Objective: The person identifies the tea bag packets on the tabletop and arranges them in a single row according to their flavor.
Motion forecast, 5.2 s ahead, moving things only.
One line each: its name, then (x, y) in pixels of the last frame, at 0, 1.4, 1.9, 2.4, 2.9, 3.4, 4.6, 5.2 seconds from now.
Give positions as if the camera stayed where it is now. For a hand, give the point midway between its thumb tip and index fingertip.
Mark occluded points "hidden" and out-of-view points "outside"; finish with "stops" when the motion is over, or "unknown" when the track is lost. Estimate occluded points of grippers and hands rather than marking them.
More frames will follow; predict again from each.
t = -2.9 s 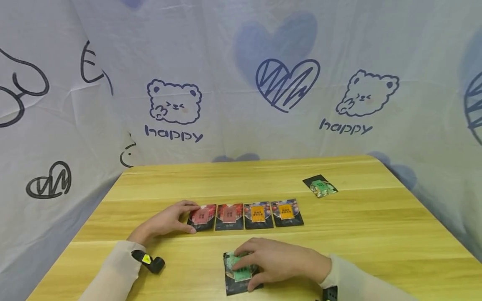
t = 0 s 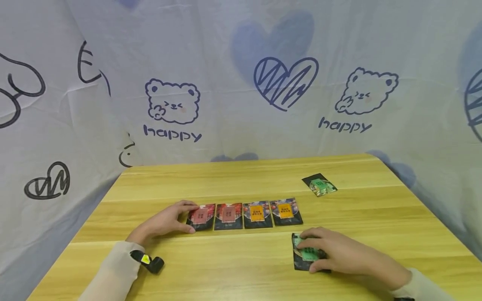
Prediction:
green tea bag packet: (310, 252) (327, 240) (329, 233) (325, 222) (319, 214) (316, 210) stops
right hand: (297, 252) (313, 240) (314, 230) (311, 221) (307, 214) (304, 211) (309, 190) (308, 184)

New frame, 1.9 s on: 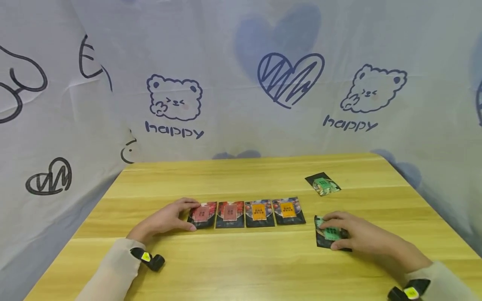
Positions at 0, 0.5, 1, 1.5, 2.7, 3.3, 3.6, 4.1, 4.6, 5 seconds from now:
green tea bag packet: (332, 233) (328, 223) (322, 214) (318, 210) stops
green tea bag packet: (323, 184) (323, 184) (323, 184) (323, 184) (323, 184) (322, 184) (325, 183) (334, 184) (340, 185) (344, 186)
right hand: (317, 230) (314, 222) (310, 214) (306, 210) (312, 189) (311, 183) (313, 183) (325, 183) (333, 184) (337, 184)

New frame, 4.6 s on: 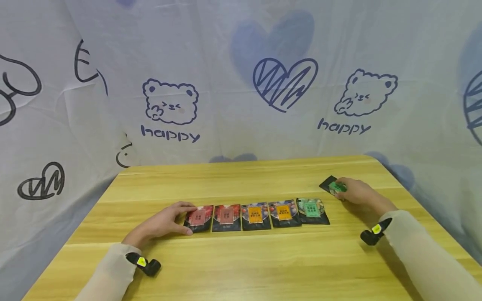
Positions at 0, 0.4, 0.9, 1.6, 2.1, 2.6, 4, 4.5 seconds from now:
green tea bag packet: (335, 187) (339, 187) (337, 187) (339, 193) (341, 194) (342, 195) (345, 199) (345, 204)
right hand: (329, 186) (332, 186) (329, 183) (328, 190) (330, 189) (331, 189) (327, 196) (326, 201)

